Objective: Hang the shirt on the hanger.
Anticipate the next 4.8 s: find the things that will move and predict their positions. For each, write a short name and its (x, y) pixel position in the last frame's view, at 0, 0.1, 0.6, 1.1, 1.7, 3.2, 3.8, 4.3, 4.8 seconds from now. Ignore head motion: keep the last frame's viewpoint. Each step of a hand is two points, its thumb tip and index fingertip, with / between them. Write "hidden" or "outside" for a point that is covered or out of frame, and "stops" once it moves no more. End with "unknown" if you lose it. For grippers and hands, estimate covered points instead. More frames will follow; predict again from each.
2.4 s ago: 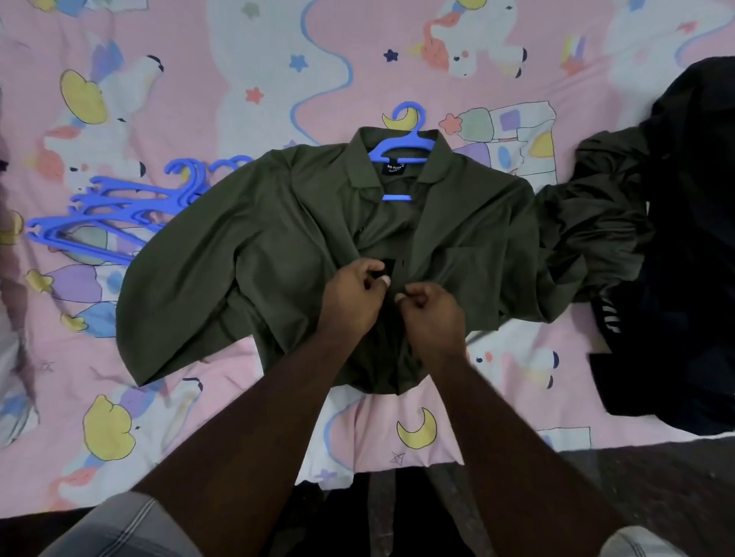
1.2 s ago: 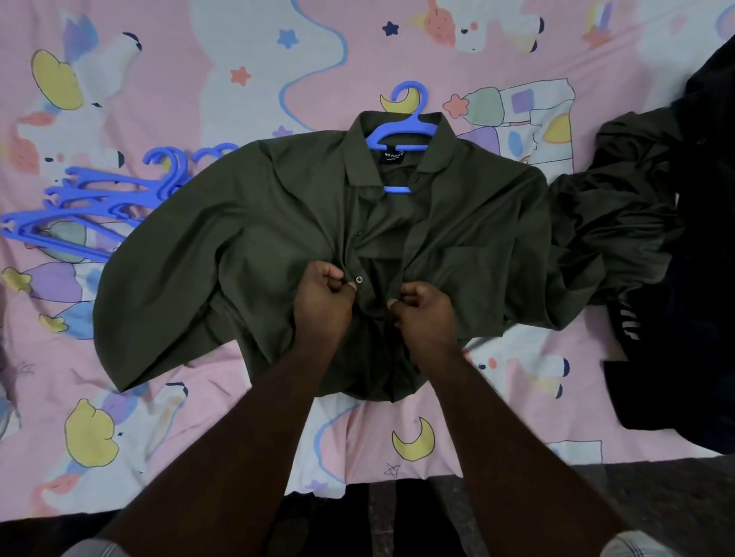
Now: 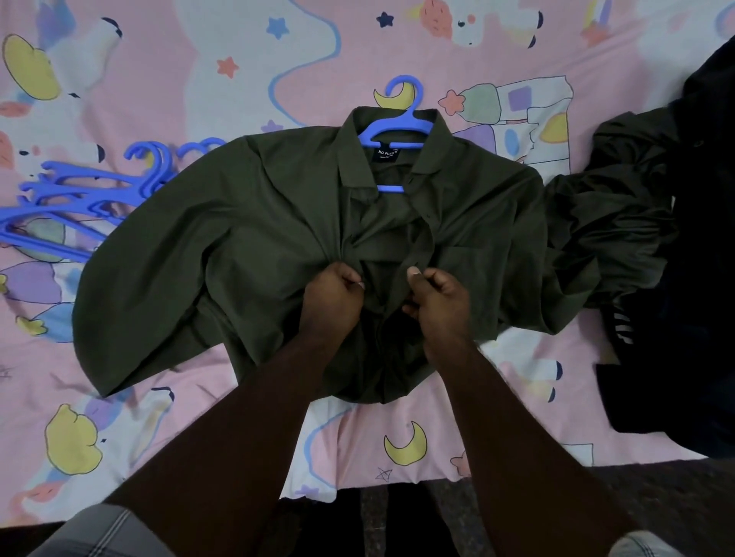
olive green button-up shirt: (356, 253) (356, 251) (361, 244) (361, 242) (361, 239) (380, 264) stops
left hand: (358, 284)/(358, 282) (362, 281)/(362, 279) (386, 270)/(392, 263) (386, 264)/(392, 257) (386, 259)/(384, 254) (380, 233)/(380, 227) (390, 217)/(395, 215) (398, 208)/(398, 217) (388, 228)/(392, 220)
right hand: (410, 271)/(407, 280) (413, 268)/(415, 266) (400, 267)/(397, 270) (402, 268)/(388, 272) (397, 269)/(394, 272) (405, 216)/(415, 218) (397, 223)/(409, 210) (400, 216)/(409, 210) (403, 230)/(416, 218)

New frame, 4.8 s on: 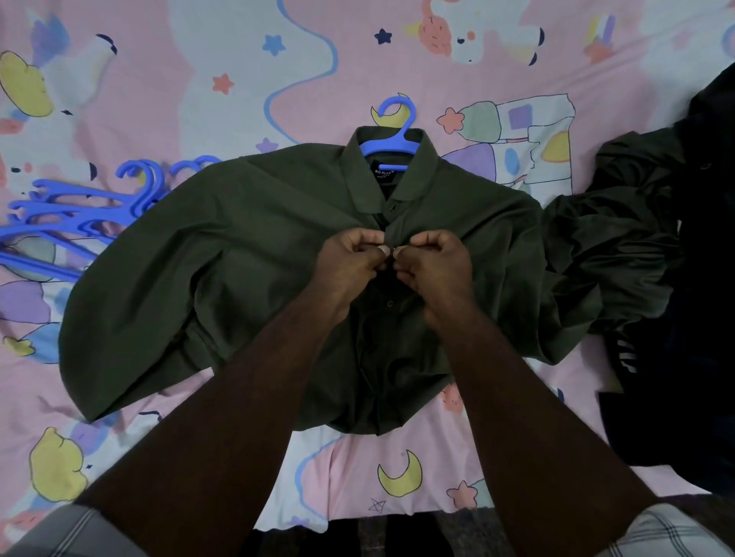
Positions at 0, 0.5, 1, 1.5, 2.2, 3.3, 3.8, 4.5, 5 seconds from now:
left hand: (383, 251)/(387, 243) (378, 247)/(381, 244) (388, 269)/(382, 261) (378, 231)/(379, 224) (382, 229)/(386, 232) (370, 205)/(371, 216) (300, 168)/(299, 153) unknown
right hand: (398, 254)/(412, 243) (394, 252)/(405, 240) (372, 206)/(399, 236) (397, 235)/(401, 233) (389, 231)/(391, 243) (458, 186)/(455, 180) (460, 180)/(459, 172) unknown

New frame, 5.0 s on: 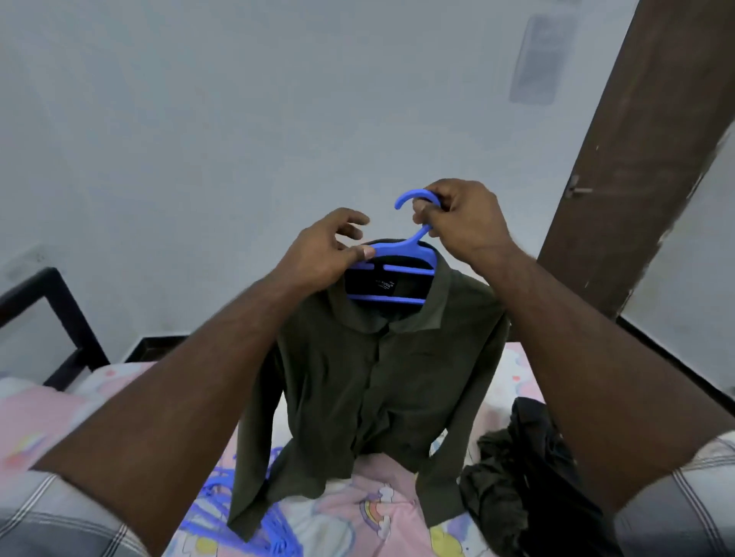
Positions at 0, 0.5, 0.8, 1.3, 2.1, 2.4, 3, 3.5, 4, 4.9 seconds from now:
olive green button-up shirt: (377, 385) (414, 379) (426, 383) (447, 400) (434, 395) (400, 386) (368, 365) (366, 357) (375, 342) (386, 372)
blue plastic hanger: (402, 250) (434, 207) (452, 207) (465, 217) (452, 214) (409, 204) (319, 160) (322, 155) (316, 139) (383, 170)
left hand: (371, 247)/(369, 225) (322, 242)/(329, 236) (338, 221)/(351, 218) (313, 253)/(329, 249) (386, 230)/(385, 228) (350, 220)/(351, 222) (265, 191)/(271, 199) (268, 182)/(276, 187) (263, 172)/(268, 180) (256, 231)/(263, 236)
right hand: (421, 203)/(415, 210) (462, 132)/(453, 133) (469, 127)/(464, 141) (479, 138)/(474, 143) (462, 134)/(459, 137) (481, 148)/(475, 137) (518, 235)/(502, 218) (486, 253)/(503, 234) (536, 210)/(530, 199) (479, 218)/(465, 215)

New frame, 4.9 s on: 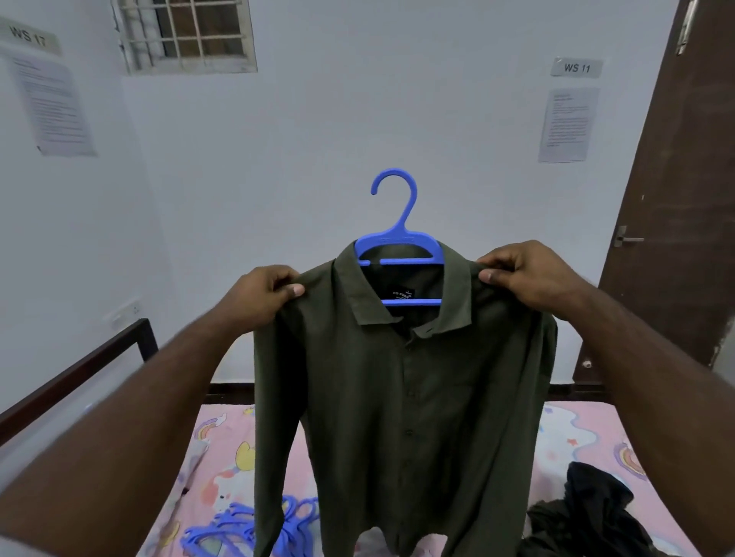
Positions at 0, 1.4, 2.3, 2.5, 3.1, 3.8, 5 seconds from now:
olive green button-up shirt: (404, 408) (408, 409) (421, 391) (428, 393) (420, 383) (391, 444) outside
blue plastic hanger: (399, 239) (402, 237) (381, 227) (386, 235) (384, 222) (371, 313) outside
left hand: (302, 288)/(306, 292) (318, 278)/(330, 270) (358, 277)/(349, 298) (372, 288)/(362, 307) (327, 259)/(324, 252) (330, 340)/(329, 350) outside
right hand: (482, 274)/(470, 272) (483, 269)/(472, 268) (498, 253)/(487, 248) (503, 255)/(492, 251) (501, 250)/(491, 245) (466, 341)/(460, 337) outside

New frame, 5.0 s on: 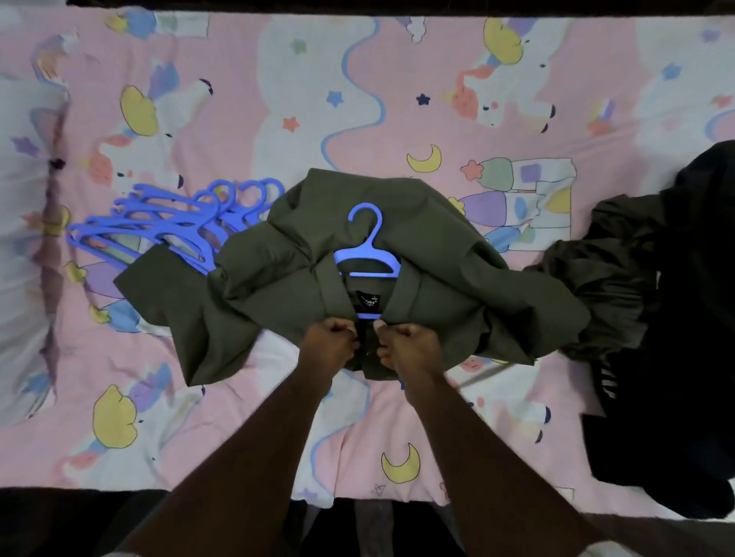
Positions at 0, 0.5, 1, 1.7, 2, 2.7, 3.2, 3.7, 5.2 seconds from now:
olive green button-up shirt: (379, 293) (378, 293) (378, 294) (374, 296) (373, 298) (373, 300) (371, 299) (372, 299) (337, 305)
blue plastic hanger: (367, 255) (367, 255) (367, 255) (367, 255) (367, 255) (367, 255) (367, 255) (367, 255) (355, 231)
left hand: (348, 335)/(357, 335) (360, 320)/(358, 326) (341, 317)/(344, 315) (350, 325)/(350, 321) (350, 327)/(359, 317) (350, 326)/(353, 319) (343, 327)/(348, 321) (341, 332)/(346, 323) (286, 232)/(291, 220)
right hand: (373, 322)/(377, 338) (393, 328)/(397, 327) (372, 325)/(373, 328) (363, 326)/(362, 324) (360, 331)/(360, 328) (360, 335)/(355, 328) (353, 331)/(353, 330) (354, 338)/(351, 342) (358, 173)/(348, 161)

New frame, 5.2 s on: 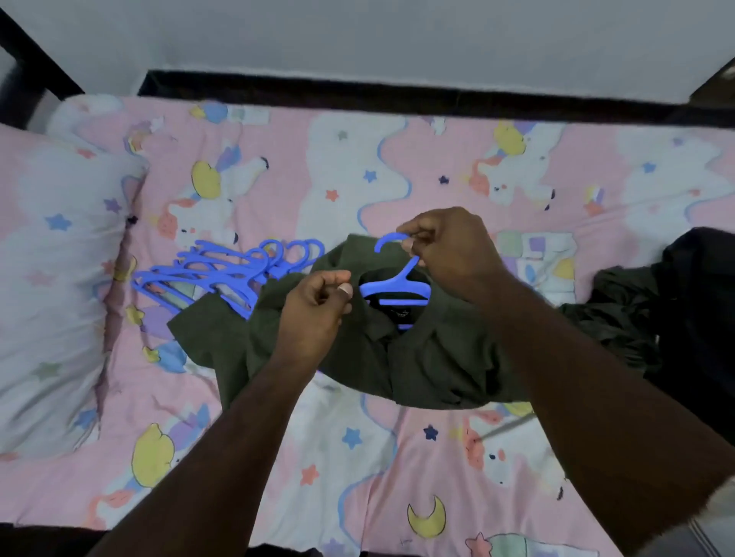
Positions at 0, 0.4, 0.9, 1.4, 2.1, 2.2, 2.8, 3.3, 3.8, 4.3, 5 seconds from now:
olive green button-up shirt: (385, 350) (451, 334) hidden hidden hidden hidden hidden hidden hidden hidden hidden
blue plastic hanger: (396, 287) outside hidden hidden hidden hidden hidden hidden hidden hidden hidden
right hand: (408, 243)/(399, 233) outside unknown

